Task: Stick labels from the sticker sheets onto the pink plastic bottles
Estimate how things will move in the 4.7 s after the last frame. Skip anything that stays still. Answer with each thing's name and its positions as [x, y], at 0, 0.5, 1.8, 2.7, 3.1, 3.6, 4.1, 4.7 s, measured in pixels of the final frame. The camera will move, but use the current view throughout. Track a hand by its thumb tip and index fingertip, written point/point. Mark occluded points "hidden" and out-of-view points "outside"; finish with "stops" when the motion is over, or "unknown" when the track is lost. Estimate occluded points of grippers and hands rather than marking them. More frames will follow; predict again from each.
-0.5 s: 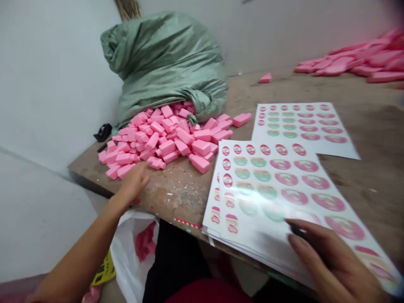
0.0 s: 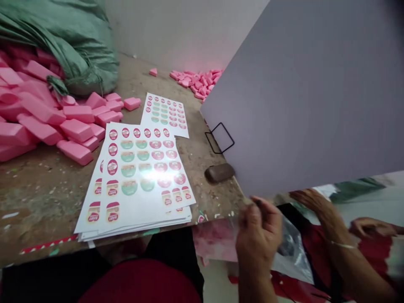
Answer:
pink plastic bottle: [6, 168] [67, 172] [104, 178] [104, 179] [101, 179] [102, 179] [100, 179] [98, 178]
black pen-like tool: [188, 194] [222, 195] [182, 191] [133, 201] [135, 200] [133, 201] [133, 202] [136, 201]
right hand: [253, 202]/[257, 201] [218, 195]/[222, 197] [179, 198]/[177, 190] [128, 197]/[128, 201] [127, 199]/[129, 201] [125, 197]/[127, 202] [126, 198]/[128, 201] [127, 202]/[127, 200]

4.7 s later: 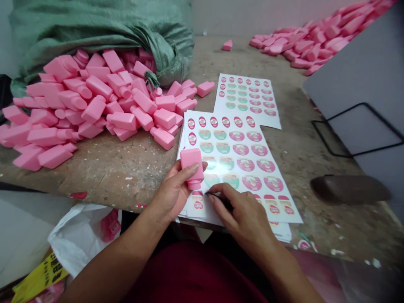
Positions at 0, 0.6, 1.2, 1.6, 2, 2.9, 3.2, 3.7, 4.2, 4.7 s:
pink plastic bottle: [192, 167] [192, 168] [228, 205] [239, 209] [236, 207] [165, 224] [85, 283] hidden hidden hidden
pink plastic bottle: [162, 138] [162, 138] [162, 138] [162, 138] [162, 138] [162, 138] [162, 138] [164, 144] [191, 151] [184, 157]
black pen-like tool: [220, 199] [249, 200] [269, 201] [264, 202] [260, 200] [239, 204] [251, 196] [277, 198] [237, 202] [238, 187]
pink and cream label: [198, 201] [223, 210] [236, 208] [232, 205] [230, 203] [165, 224] hidden hidden hidden hidden
left hand: [198, 165]/[197, 157] [196, 163]/[194, 157] [225, 185]/[212, 169] [213, 173]/[217, 171] [216, 177]/[215, 171] [173, 239]/[167, 199] [125, 201]/[136, 177] [160, 142]/[171, 137] [191, 148]/[183, 134] [188, 149]/[185, 140]
right hand: [210, 197]/[208, 194] [223, 200]/[229, 202] [243, 198]/[256, 196] [241, 197]/[255, 196] [238, 195]/[249, 195] [221, 199]/[221, 199] [235, 191]/[232, 186] [264, 195]/[257, 193] [225, 198]/[218, 195] [234, 183]/[225, 180]

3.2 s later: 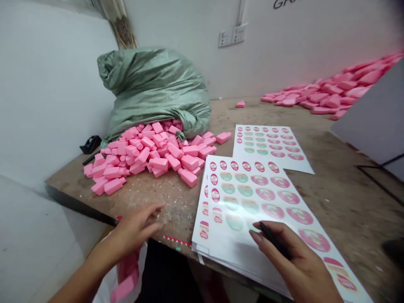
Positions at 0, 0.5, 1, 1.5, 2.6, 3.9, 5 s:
pink plastic bottle: [188, 178] [189, 181] [208, 188] [204, 193] [209, 186] [207, 185] [235, 232]
black pen-like tool: [273, 239] [305, 248] [260, 244] [260, 229] [233, 213] [251, 225] [264, 231]
pink and cream label: [217, 215] [217, 215] [217, 215] [217, 215] [217, 215] [227, 220] [241, 232]
left hand: [158, 224]/[167, 206] [186, 179]/[195, 176] [210, 186]/[204, 175] [208, 186]/[206, 179] [211, 179]/[210, 174] [207, 178]/[211, 175] [216, 201]/[233, 204]
right hand: [253, 230]/[254, 227] [288, 241]/[285, 240] [245, 237]/[241, 236] [254, 223]/[247, 220] [228, 209]/[228, 214] [230, 224]/[229, 217] [244, 224]/[253, 224]

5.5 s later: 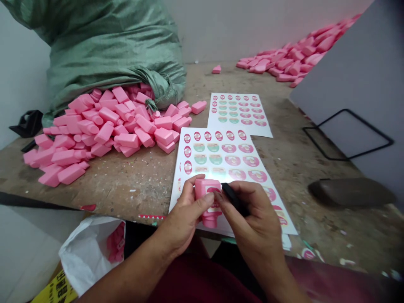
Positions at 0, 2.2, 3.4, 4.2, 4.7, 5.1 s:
pink plastic bottle: hidden [176, 173] [229, 190] [226, 189] stops
black pen-like tool: [234, 198] [233, 197] [261, 217] [259, 216] stops
left hand: [215, 191]/[207, 178] [179, 162]/[173, 156] [239, 183]/[231, 180] [237, 183]/[226, 178] [238, 184]/[227, 180] [233, 181]/[226, 179]
right hand: [219, 195]/[224, 192] [231, 190]/[224, 196] [253, 210]/[247, 209] [253, 208]/[248, 213] stops

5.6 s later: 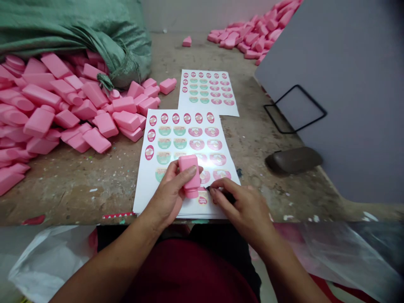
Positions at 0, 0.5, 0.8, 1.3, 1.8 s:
pink plastic bottle: [189, 174] [185, 172] [189, 178] [203, 197] [203, 198]
black pen-like tool: [222, 193] [234, 219] [256, 189] [241, 186] [230, 190]
pink and cream label: [203, 197] [203, 200] [230, 199] [217, 198] [209, 198]
left hand: [196, 166]/[192, 163] [190, 162]/[188, 162] [198, 169]/[195, 163] [206, 180]/[198, 164] [187, 168]/[199, 171]
right hand: [214, 189]/[212, 194] [215, 220]/[208, 202] [231, 188]/[235, 190] [221, 184]/[230, 177] [214, 190]/[219, 182]

